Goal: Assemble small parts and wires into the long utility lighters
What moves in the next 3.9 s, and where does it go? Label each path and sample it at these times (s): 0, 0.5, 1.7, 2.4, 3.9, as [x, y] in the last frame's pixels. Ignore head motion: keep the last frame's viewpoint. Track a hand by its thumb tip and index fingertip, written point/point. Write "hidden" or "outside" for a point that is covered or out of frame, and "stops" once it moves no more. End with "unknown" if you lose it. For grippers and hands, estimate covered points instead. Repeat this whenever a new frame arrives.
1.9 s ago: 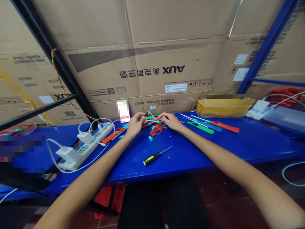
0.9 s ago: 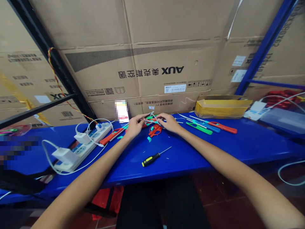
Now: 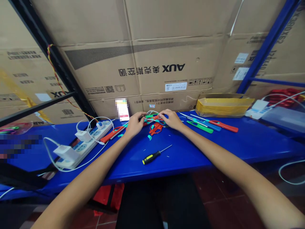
left hand: [144, 118]/[148, 114] [143, 115]/[145, 113] [150, 119]/[152, 119] [148, 118]/[149, 119] [150, 119]/[151, 120]
right hand: [160, 114]/[158, 117] [164, 111]/[160, 111] [156, 120]/[154, 117] [158, 120]/[157, 119] [159, 118]/[159, 118]

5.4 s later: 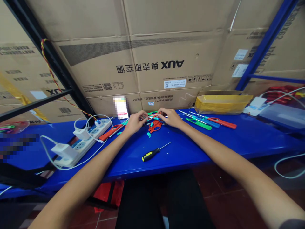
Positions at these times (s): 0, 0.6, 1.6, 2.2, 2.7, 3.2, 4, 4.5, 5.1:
left hand: [148, 120]/[148, 117] [147, 120]/[148, 120] [147, 121]/[148, 120] [145, 121]/[148, 120] [148, 119]/[148, 120] [147, 117]/[147, 116] [142, 120]/[145, 116] [146, 117]/[146, 115] [140, 111]/[138, 110]
right hand: [158, 115]/[158, 116] [159, 115]/[157, 114] [160, 117]/[158, 117] [159, 117]/[157, 118] [158, 117]/[157, 117] [160, 114]/[160, 114] [164, 111]/[163, 112] [164, 112]/[163, 112] [161, 114]/[161, 114]

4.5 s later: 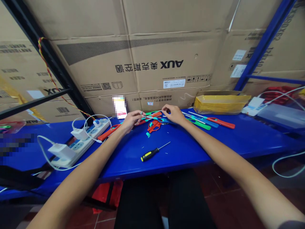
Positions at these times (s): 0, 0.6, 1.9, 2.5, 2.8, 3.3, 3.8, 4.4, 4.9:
left hand: [145, 117]/[145, 116] [139, 111]/[137, 110] [151, 118]/[152, 118] [146, 117]/[147, 119] [145, 117]/[146, 119] [142, 113]/[142, 114] [142, 112]/[140, 113] [147, 117]/[145, 120] [146, 115]/[145, 118]
right hand: [163, 112]/[162, 112] [160, 114]/[160, 114] [156, 116]/[156, 116] [159, 114]/[159, 114] [159, 114]/[160, 114] [163, 109]/[165, 110] [166, 108]/[164, 107] [166, 109]/[163, 107] [168, 111]/[166, 109]

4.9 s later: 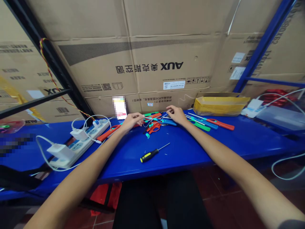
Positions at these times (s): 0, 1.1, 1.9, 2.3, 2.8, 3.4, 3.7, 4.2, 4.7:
small teal plastic trigger: [148, 135] [148, 135] [148, 135] [148, 135] [148, 135] [148, 135] [144, 136] [147, 133] [148, 126]
left hand: [146, 116]/[144, 119] [156, 133]/[156, 131] [155, 131]/[156, 133] [152, 127]/[152, 129] [150, 130]/[152, 131] [151, 127]/[152, 129] [144, 135]/[152, 132] [148, 135]/[151, 133] [148, 128]/[152, 127]
right hand: [167, 112]/[165, 109] [158, 123]/[156, 118] [167, 136]/[169, 134] [167, 133]/[168, 133] [171, 129]/[170, 129] [171, 132]/[168, 133] [170, 132]/[168, 134] [167, 133]/[165, 135] [159, 129]/[154, 131]

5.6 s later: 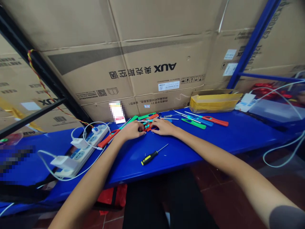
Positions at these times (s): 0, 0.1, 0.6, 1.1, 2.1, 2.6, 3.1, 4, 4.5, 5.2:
red lighter casing cover: [152, 117] [152, 117] [152, 117] [155, 116] [161, 114] [158, 115] [156, 117] [147, 119] [143, 119] [153, 126]
left hand: [145, 132]/[143, 133] [145, 131]/[142, 132] [148, 129]/[146, 128] [145, 122]/[147, 123] [153, 132]/[154, 134] [155, 132]/[154, 134] [153, 132]/[152, 134] [142, 123]/[142, 119] [141, 122]/[141, 119] [153, 130]/[151, 128]
right hand: [152, 130]/[151, 128] [152, 130]/[151, 128] [153, 127]/[148, 126] [153, 124]/[150, 117] [164, 115]/[161, 113] [160, 118]/[157, 115] [159, 117]/[156, 113] [155, 123]/[153, 117] [154, 133]/[152, 135] [158, 121]/[157, 122]

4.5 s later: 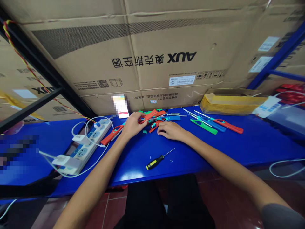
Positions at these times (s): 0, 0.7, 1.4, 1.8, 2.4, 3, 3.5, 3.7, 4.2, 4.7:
red lighter casing cover: [149, 116] [159, 125] [157, 123] [156, 122] [156, 123] [156, 123] hidden hidden hidden hidden
left hand: [147, 120]/[146, 117] [158, 130]/[157, 127] [157, 130]/[156, 127] [158, 130]/[157, 127] [154, 124]/[155, 125] [151, 121]/[152, 124] [149, 119]/[150, 123] [145, 118]/[147, 121] [142, 131]/[144, 130] [142, 131]/[144, 130]
right hand: [159, 133]/[158, 135] [166, 121]/[164, 122] [173, 125]/[168, 127] [172, 128]/[170, 127] [161, 124]/[161, 123] [159, 125]/[168, 131] [156, 122]/[162, 131] [153, 119]/[159, 127] [156, 122]/[162, 128] [156, 122]/[158, 127]

